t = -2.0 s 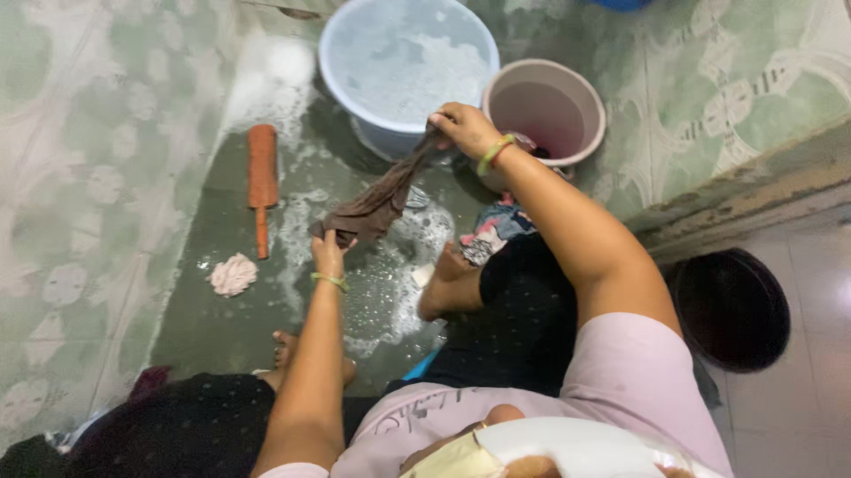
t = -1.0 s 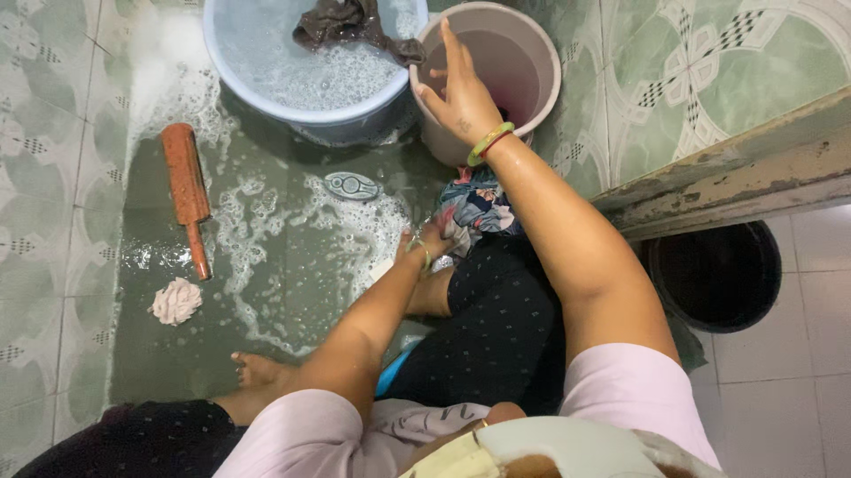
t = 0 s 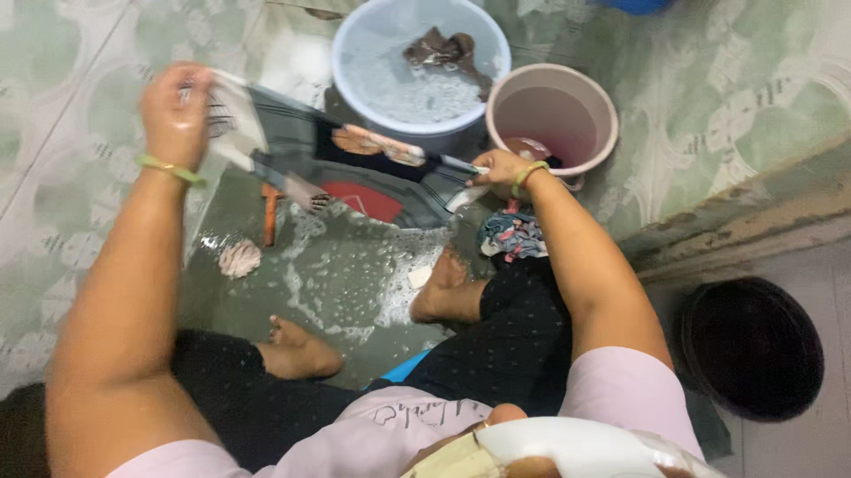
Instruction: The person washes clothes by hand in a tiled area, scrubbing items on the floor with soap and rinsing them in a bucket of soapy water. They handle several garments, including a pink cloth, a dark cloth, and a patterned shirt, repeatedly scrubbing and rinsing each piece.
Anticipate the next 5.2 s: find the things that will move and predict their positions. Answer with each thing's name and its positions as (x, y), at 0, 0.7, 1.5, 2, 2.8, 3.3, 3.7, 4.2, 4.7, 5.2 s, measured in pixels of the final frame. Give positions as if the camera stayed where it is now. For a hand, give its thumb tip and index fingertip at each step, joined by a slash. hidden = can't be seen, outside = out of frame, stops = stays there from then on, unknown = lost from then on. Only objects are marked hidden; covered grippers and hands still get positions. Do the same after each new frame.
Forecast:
small grey and pink patterned garment: (348, 166) (277, 201) (321, 184) (319, 177) (325, 165) (329, 161) (333, 160) (338, 169) (333, 175) (344, 168)
oval grey-blue scrub brush: (412, 185) (412, 185) (414, 183) (435, 169) stops
left hand: (203, 76)/(205, 81) (144, 168)/(146, 170) (344, 282)/(334, 256) (342, 262)/(328, 244) (347, 266)/(332, 249) (347, 261)/(333, 246) (348, 262)/(333, 246) (354, 266)/(338, 251) stops
right hand: (469, 185)/(476, 185) (365, 124)/(364, 130) (417, 188)/(426, 171) (403, 264)/(409, 252) (401, 111)/(413, 110) (347, 174)/(347, 178) (332, 198)/(329, 189) (336, 231)/(319, 226) (319, 241)/(315, 240) (356, 222)/(351, 224)

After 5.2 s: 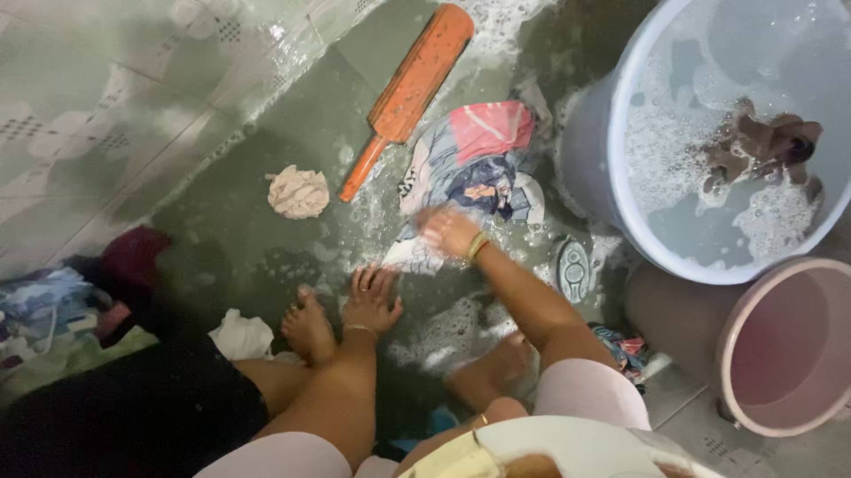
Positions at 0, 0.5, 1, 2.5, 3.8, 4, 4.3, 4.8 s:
small grey and pink patterned garment: (468, 173) (454, 184) (453, 185) (466, 186) (444, 190) (454, 193) stops
white soap bar: hidden hidden (483, 172) (534, 313) stops
oval grey-blue scrub brush: (573, 271) (573, 271) (573, 271) (531, 248) (507, 169) (409, 303) (498, 172) (402, 236)
left hand: (397, 299)/(391, 269) (398, 304)/(392, 274) (398, 306)/(392, 275) (440, 277)/(422, 229) (369, 347)/(405, 317) (374, 350)/(406, 315) (380, 348)/(417, 316) (383, 347)/(417, 316)
right hand: (431, 236)/(423, 231) (441, 206)/(444, 183) (467, 177)/(469, 166) (515, 248)/(544, 237) (470, 188)/(479, 172) (412, 263)/(405, 249) (461, 202)/(454, 183) (400, 243)/(392, 228)

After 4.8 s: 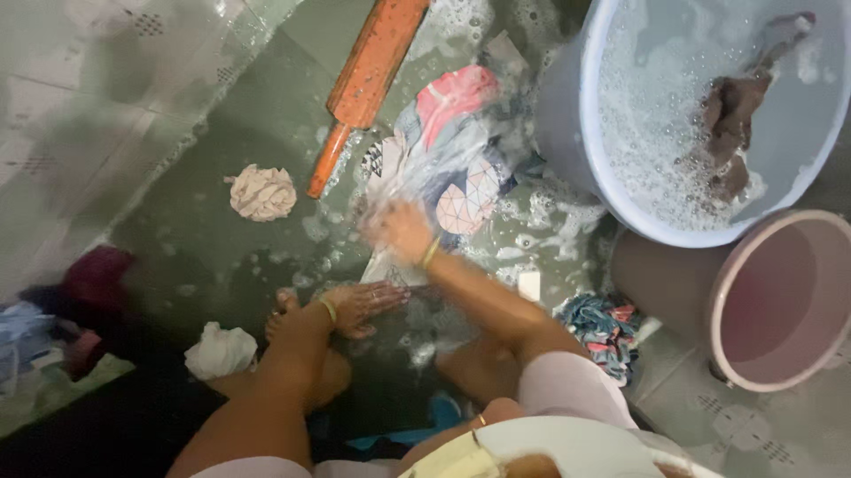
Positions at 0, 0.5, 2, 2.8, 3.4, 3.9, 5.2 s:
small grey and pink patterned garment: (439, 166) (437, 179) (421, 203) (423, 206) (426, 209) (434, 183) (474, 159)
oval grey-blue scrub brush: (383, 216) (497, 138) (472, 145) (444, 96) (524, 225) stops
left hand: (373, 331)/(405, 298) (381, 322)/(400, 280) (391, 300)/(393, 296) (394, 309)/(400, 287) (395, 296)/(401, 271) (431, 188)/(430, 182) (503, 297)/(520, 285)
right hand: (382, 225)/(372, 209) (499, 121)/(522, 104) (453, 146)/(460, 131) (424, 104)/(430, 101) (534, 196)/(550, 171) (571, 193)/(587, 183) (570, 198)/(591, 187)

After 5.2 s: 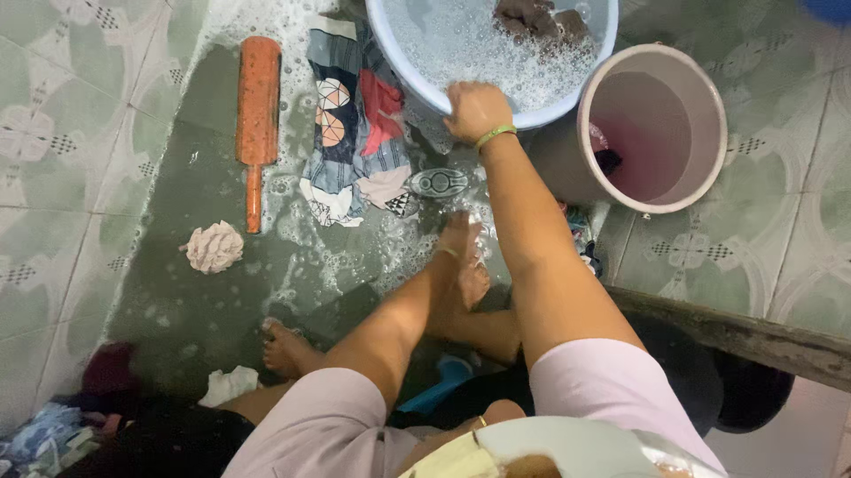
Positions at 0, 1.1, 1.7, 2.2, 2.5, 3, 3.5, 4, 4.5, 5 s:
small grey and pink patterned garment: (352, 126) (333, 140) (325, 165) (332, 157) (335, 138) (335, 141) (336, 144) (330, 144) (329, 140) (335, 132)
oval grey-blue scrub brush: (439, 182) (439, 182) (439, 182) (439, 182) (439, 182) (439, 182) (439, 182) (364, 135) (350, 104) (367, 87)
left hand: (468, 245)/(478, 227) (350, 259)/(330, 240) (353, 262)/(336, 242) (354, 265)/(336, 244) (352, 266)/(335, 245) (355, 265)/(336, 243) (352, 263)/(335, 243) (367, 281)/(374, 259) (367, 276)/(371, 253) (379, 259)/(366, 229)
right hand: (447, 118)/(456, 100) (358, 187)/(340, 168) (348, 176)/(337, 156) (346, 133)/(339, 120) (326, 182)/(309, 180) (361, 157)/(356, 150) (407, 187)/(419, 167) (357, 154)/(355, 126) (351, 149)/(337, 133) (370, 112)/(375, 80)

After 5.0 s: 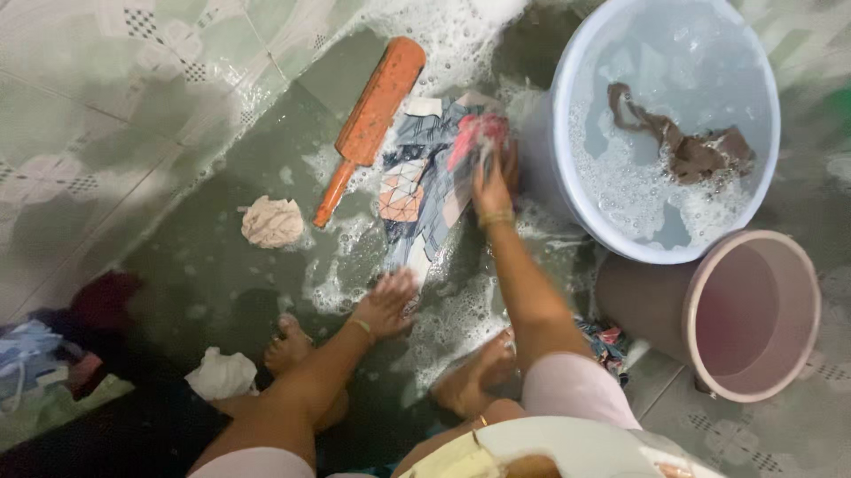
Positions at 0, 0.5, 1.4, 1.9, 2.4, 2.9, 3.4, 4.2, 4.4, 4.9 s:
small grey and pink patterned garment: (436, 179) (443, 160) (425, 227) (433, 231) (432, 234) (376, 178) (249, 209) stops
oval grey-blue scrub brush: (489, 157) (486, 231) (394, 271) (389, 220) (491, 280) (465, 284) stops
grey and navy patterned shirt: (604, 345) (604, 345) (604, 345) (604, 345) (604, 345) (604, 345) (582, 365) (465, 357) (375, 368) (316, 379)
left hand: (415, 314)/(415, 277) (429, 249)/(431, 245) (389, 311)/(387, 309) (388, 308)/(385, 304) (406, 316)/(411, 288) (345, 236)/(334, 218) (380, 320)/(382, 299) (433, 366)/(444, 339) (352, 415)/(380, 384) (265, 429)/(299, 433)
right hand: (474, 174)/(494, 148) (471, 235)/(490, 207) (398, 254)/(383, 237) (381, 220)/(385, 204) (476, 273)/(500, 254) (536, 324)/(569, 338) (595, 353)/(607, 363) outside (472, 467)/(492, 445) (348, 458)/(342, 403)

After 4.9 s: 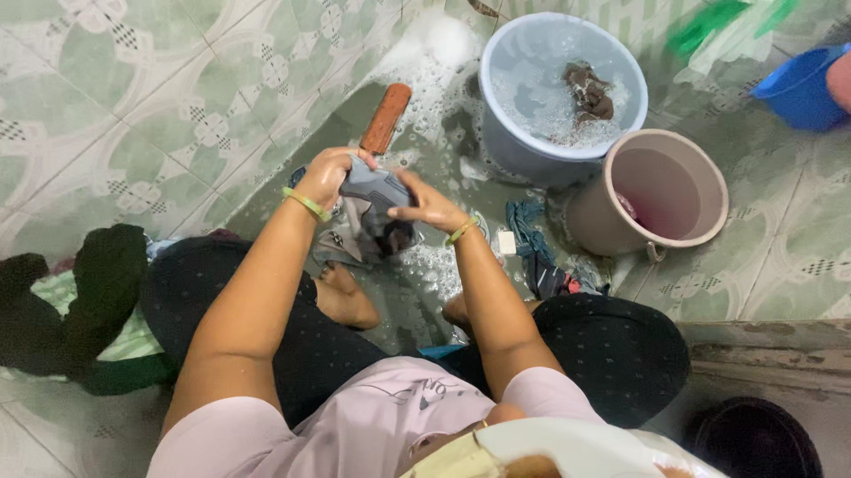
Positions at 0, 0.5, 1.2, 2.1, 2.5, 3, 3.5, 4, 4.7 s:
white soap bar: (507, 243) (507, 243) (507, 243) (494, 229) (494, 228) (491, 207) (419, 193) (419, 193) hidden
grey and navy patterned shirt: (372, 206) (338, 187) (413, 72) (429, 176) (433, 181) (436, 180) (439, 181) (444, 188) (447, 184)
left hand: (350, 164)/(367, 166) (193, 101)/(199, 94) (263, 65)/(268, 56) (412, 263)/(402, 227) (419, 267)/(406, 227) (418, 269)/(407, 230) (424, 269)/(411, 231) (424, 249)/(408, 225) (425, 244)/(412, 221)
right hand: (396, 213)/(388, 187) (433, 220)/(434, 217) (551, 95)/(541, 67) (490, 231)/(508, 229) (495, 219)/(504, 220) (478, 206)/(502, 194) (504, 213)/(541, 206) (557, 133)/(567, 122) (444, 162)/(439, 155)

